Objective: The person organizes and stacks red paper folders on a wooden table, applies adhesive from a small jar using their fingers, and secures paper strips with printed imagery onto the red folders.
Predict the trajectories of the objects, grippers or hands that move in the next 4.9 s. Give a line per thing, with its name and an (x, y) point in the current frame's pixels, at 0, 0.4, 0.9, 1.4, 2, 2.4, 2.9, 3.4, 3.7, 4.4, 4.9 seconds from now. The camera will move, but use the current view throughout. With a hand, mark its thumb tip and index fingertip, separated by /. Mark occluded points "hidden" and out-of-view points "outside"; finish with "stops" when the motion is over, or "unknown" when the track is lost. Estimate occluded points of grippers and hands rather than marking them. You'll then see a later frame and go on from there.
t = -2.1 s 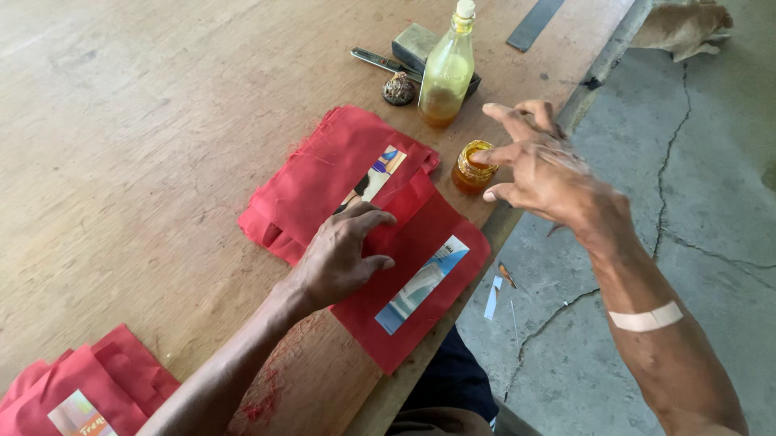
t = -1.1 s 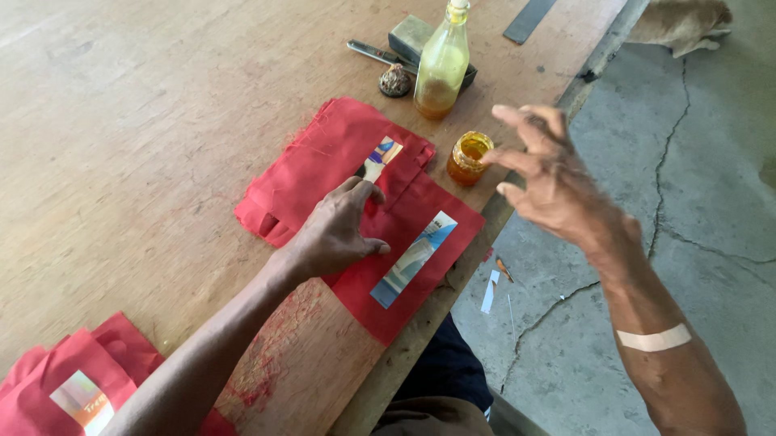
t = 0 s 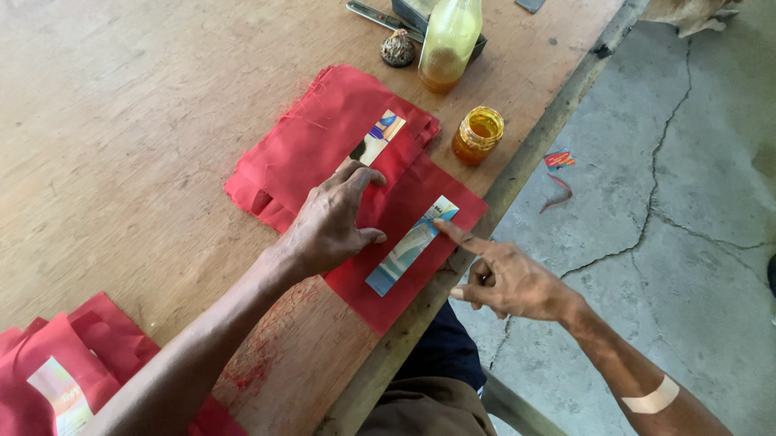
red sheet with blue picture strip: (403, 240) (400, 242) (399, 243) (402, 242) (399, 239) (399, 243) (337, 192) (315, 200) (310, 175) outside outside
left hand: (383, 242)/(382, 185) (380, 241)/(377, 185) (381, 242)/(378, 186) (384, 241)/(380, 184) (381, 239)/(375, 181) (393, 215)/(381, 182) (363, 164)/(351, 141) (340, 142)/(335, 111) (325, 124)/(330, 88) outside (269, 15)/outside
right hand: (450, 295)/(442, 216) (424, 349)/(388, 269) (444, 271)/(445, 215) (441, 252)/(427, 209) (384, 332)/(366, 287) outside outside outside outside (295, 395)/(296, 367) (336, 323)/(332, 306)

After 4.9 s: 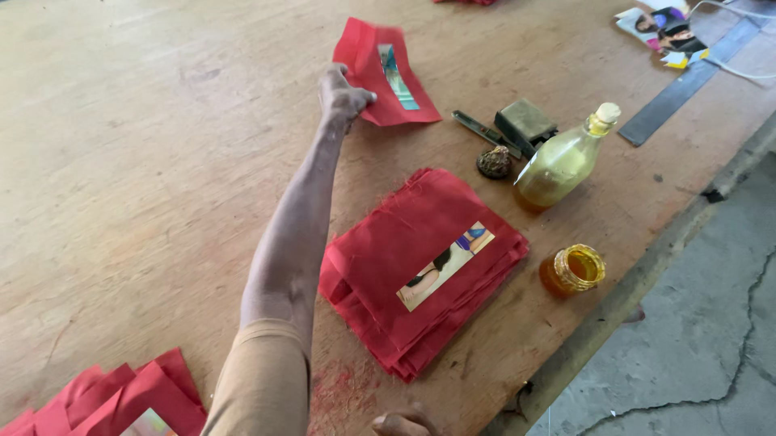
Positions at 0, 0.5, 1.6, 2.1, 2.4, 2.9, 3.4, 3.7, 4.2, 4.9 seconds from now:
red sheet with blue picture strip: (383, 75) (383, 89) (379, 95) (404, 90) (418, 125) stops
red sheet with orange and white picture strip: (143, 414) (143, 414) (143, 414) (143, 414) (143, 414) (143, 414) outside outside outside outside
left hand: (375, 95)/(348, 66) (375, 106)/(355, 87) (445, 131)/(448, 103) (418, 113)/(403, 91) unknown
right hand: (385, 425)/(385, 407) (382, 428)/(384, 406) (390, 417)/(398, 386) (390, 407)/(402, 371) (390, 418)/(406, 374) outside outside outside outside outside

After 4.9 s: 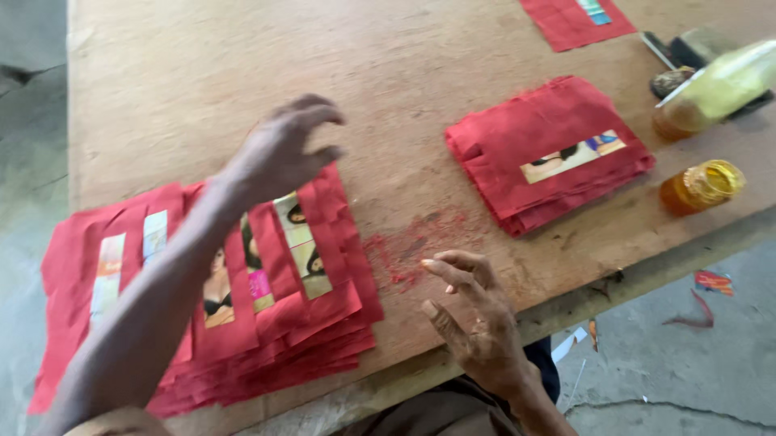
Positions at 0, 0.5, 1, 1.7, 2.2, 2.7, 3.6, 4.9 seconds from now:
red sheet with tan and purple picture strip: (554, 145) (554, 145) (559, 136) (570, 138) (588, 69) (588, 132) (588, 240) (582, 243)
left hand: (341, 152)/(338, 124) (500, 112)/(489, 113) (491, 116)/(500, 110) (547, 123)/(568, 102) (583, 29)/(587, 15) unknown
right hand: (428, 305)/(431, 262) (494, 277)/(502, 238) (512, 254)/(553, 199) (545, 227)/(616, 172) (564, 217)/(637, 167) (645, 214)/(735, 166) (679, 244)/(748, 161) (706, 247)/(734, 179)

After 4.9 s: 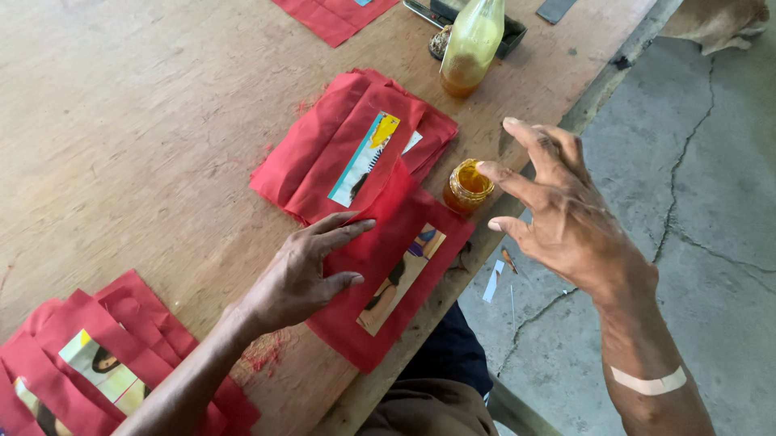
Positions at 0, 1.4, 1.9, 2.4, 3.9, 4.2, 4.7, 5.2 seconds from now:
red sheet with tan and purple picture strip: (388, 269) (359, 278) (346, 288) (346, 279) (223, 284) (258, 122) (310, 16) (307, 8)
left hand: (359, 286)/(374, 221) (343, 292)/(362, 225) (345, 292)/(360, 228) (345, 288)/(359, 228) (273, 264)/(283, 240) (266, 131)/(254, 78) (319, 35)/outside (317, 28)/outside
right hand: (490, 228)/(477, 171) (420, 361)/(394, 266) (393, 397)/(370, 331) (423, 296)/(420, 242) (364, 349)/(351, 312) (349, 328)/(329, 298) (344, 296)/(322, 269) (352, 278)/(338, 250)

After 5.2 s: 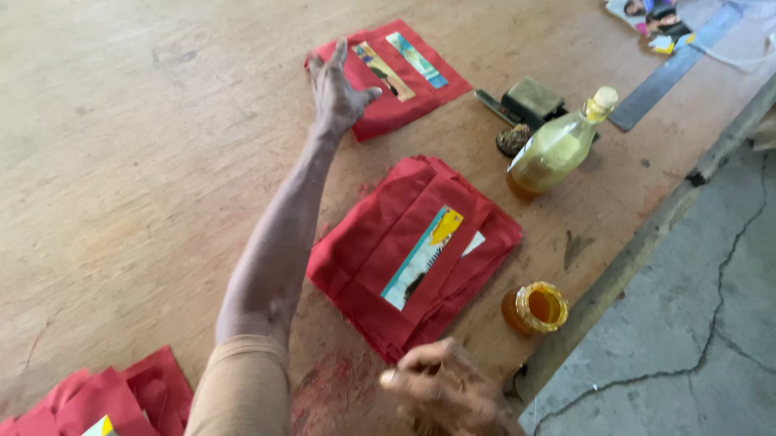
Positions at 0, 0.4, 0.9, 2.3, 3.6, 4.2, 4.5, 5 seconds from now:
red sheet with yellow and teal picture strip: (409, 252) (402, 260) (317, 305) outside outside outside outside outside
left hand: (375, 93)/(334, 38) (389, 226)/(369, 194) (314, 230)/(299, 205) outside (386, 419)/(413, 361) (382, 412)/(407, 354) (377, 411)/(402, 356) (377, 415)/(394, 363)
right hand: (397, 402)/(389, 374) (415, 362)/(456, 293) (380, 392)/(412, 319) (511, 364)/(491, 316) outside/(477, 374) outside/(450, 391) outside/(413, 416) outside

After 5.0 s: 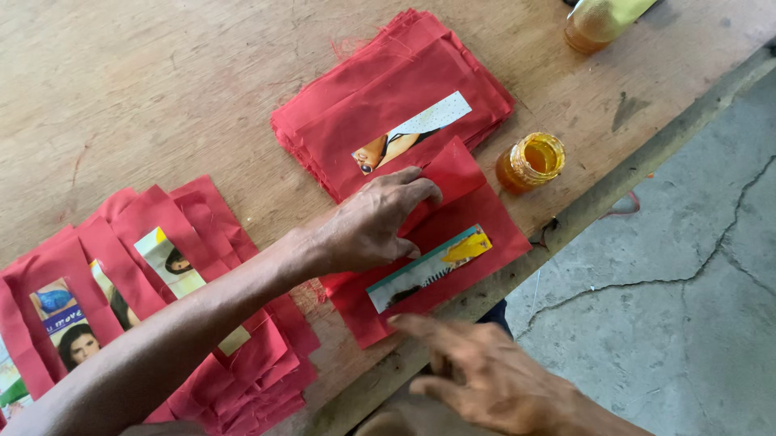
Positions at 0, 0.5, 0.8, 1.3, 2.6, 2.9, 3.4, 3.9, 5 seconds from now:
red sheet with yellow and teal picture strip: (424, 248) (427, 248) (423, 241) (423, 242) outside outside outside outside outside
left hand: (412, 254)/(434, 207) (411, 247)/(436, 198) (410, 246)/(435, 195) (413, 247)/(436, 195) (353, 13)/outside outside outside outside (394, 68)/(390, 65)
right hand: (425, 378)/(408, 298) (476, 288)/(471, 232) (431, 317)/(420, 265) (400, 342)/(382, 289) (434, 309)/(429, 283) (436, 294)/(425, 266) (438, 279)/(430, 258) (434, 285)/(431, 249) (435, 237)/(467, 167)

